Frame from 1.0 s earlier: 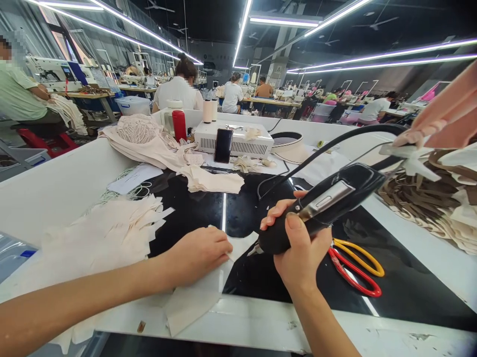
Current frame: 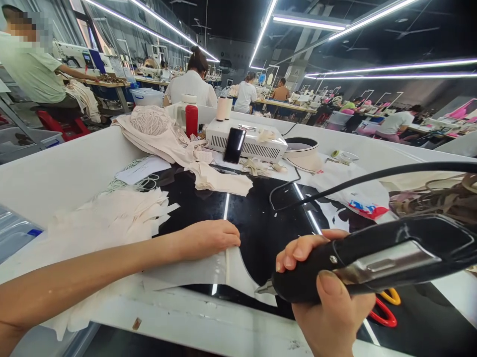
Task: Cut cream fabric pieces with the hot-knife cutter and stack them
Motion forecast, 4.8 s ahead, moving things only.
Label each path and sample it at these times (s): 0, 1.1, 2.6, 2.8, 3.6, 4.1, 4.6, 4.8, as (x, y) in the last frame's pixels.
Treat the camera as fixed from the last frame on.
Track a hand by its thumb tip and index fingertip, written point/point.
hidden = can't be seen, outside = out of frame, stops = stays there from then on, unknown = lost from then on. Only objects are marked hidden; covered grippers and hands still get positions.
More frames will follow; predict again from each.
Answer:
black hot-knife cutter: (376, 260) (326, 198) (348, 215) (342, 218) (327, 217) (326, 217) (342, 227) (350, 229)
cream fabric piece: (215, 270) (213, 280) (213, 283) (214, 285) (217, 284) stops
left hand: (228, 244)/(236, 250) (223, 248)/(229, 257) (227, 256)/(235, 261) (226, 264)/(232, 270) (221, 267)/(229, 273) stops
right hand: (319, 262)/(326, 236) (273, 198)/(286, 188) (288, 214)/(300, 201) (290, 218)/(304, 205) (279, 221)/(293, 208) (278, 220)/(293, 207) (287, 230)/(302, 217) (297, 232)/(311, 218)

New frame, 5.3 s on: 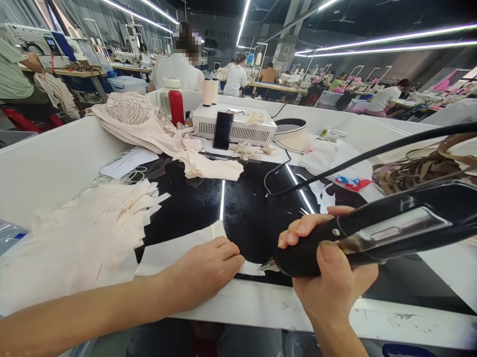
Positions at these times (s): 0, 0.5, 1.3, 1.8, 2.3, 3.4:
black hot-knife cutter: (376, 230) (373, 219) (326, 203) (316, 206) (331, 169) (331, 169)
cream fabric piece: (190, 248) (190, 248) (189, 247) (214, 264) (206, 253) (214, 171)
left hand: (230, 265)/(237, 270) (227, 269)/(240, 269) (227, 271)/(240, 271) (227, 253)/(232, 258) (231, 219)/(234, 224) (201, 158)/(197, 155)
right hand: (316, 234)/(331, 212) (312, 223)/(325, 204) (273, 211)/(287, 195) (283, 208)/(298, 193) unknown

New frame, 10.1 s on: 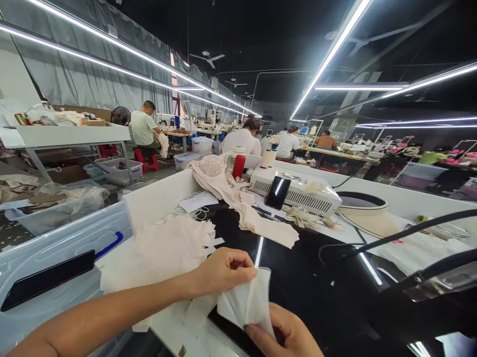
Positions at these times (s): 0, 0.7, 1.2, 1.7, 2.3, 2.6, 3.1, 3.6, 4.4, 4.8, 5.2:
black hot-knife cutter: (436, 295) (436, 295) (436, 295) (439, 288) (382, 317) (378, 313) (370, 310) (364, 309) (350, 307) (352, 307) (361, 311)
cream fabric piece: (246, 299) (264, 288) (265, 296) (255, 289) stops
left hand: (256, 271)/(249, 280) (273, 348)/(276, 329) (270, 339)/(268, 341) (285, 356)/outside (278, 345)/outside (279, 348)/outside (290, 348)/(287, 352) (282, 340)/outside outside stops

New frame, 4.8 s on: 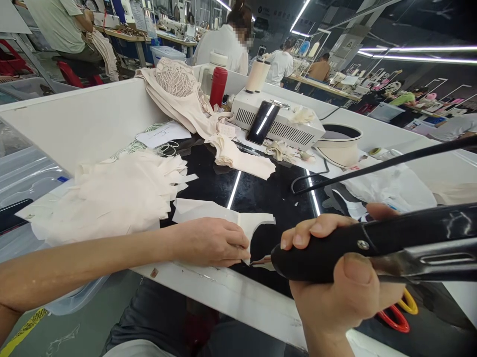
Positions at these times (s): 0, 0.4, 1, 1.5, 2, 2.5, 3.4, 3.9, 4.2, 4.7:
black hot-knife cutter: (395, 248) (400, 248) (399, 248) (400, 245) (450, 259) (464, 238) (453, 229) (452, 231) (461, 236) (458, 242)
cream fabric piece: (225, 215) (225, 215) (225, 216) (225, 214) (219, 232) (209, 224) (205, 220) stops
left hand: (242, 262)/(249, 261) (241, 262)/(249, 263) (241, 262)/(251, 265) (241, 259)/(255, 256) (231, 281)/(239, 278) (264, 265)/(270, 262) (251, 263)/(267, 253) (251, 261)/(267, 253) (252, 262)/(268, 253) (252, 247)/(264, 251)
right hand: (336, 242)/(376, 210) (347, 236)/(386, 207) (337, 234)/(381, 207) (334, 234)/(375, 207) (380, 241)/(424, 213) (377, 224)/(421, 205) (364, 219)/(410, 202) (369, 221)/(414, 203) (373, 223)/(416, 206) (368, 230)/(410, 212)

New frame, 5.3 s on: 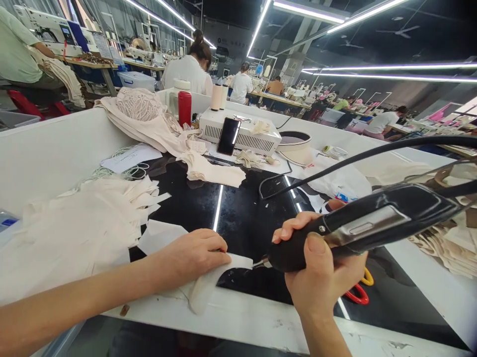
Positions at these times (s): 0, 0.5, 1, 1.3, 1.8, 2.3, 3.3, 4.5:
black hot-knife cutter: (359, 225) (349, 213) (329, 210) (348, 217) (354, 220) (352, 224) (368, 249) (369, 260)
left hand: (219, 258)/(229, 263) (222, 259)/(228, 266) (220, 257)/(227, 266) (220, 259)/(227, 266) (218, 260)/(226, 266) (220, 260)/(226, 266) (200, 261)/(221, 263) (226, 306)/(230, 273)
right hand: (305, 225)/(332, 205) (300, 215)/(325, 194) (284, 213)/(312, 192) (300, 217)/(327, 196) (300, 221)/(324, 198) (297, 225)/(323, 202) (301, 241)/(336, 222) (298, 250)/(338, 228)

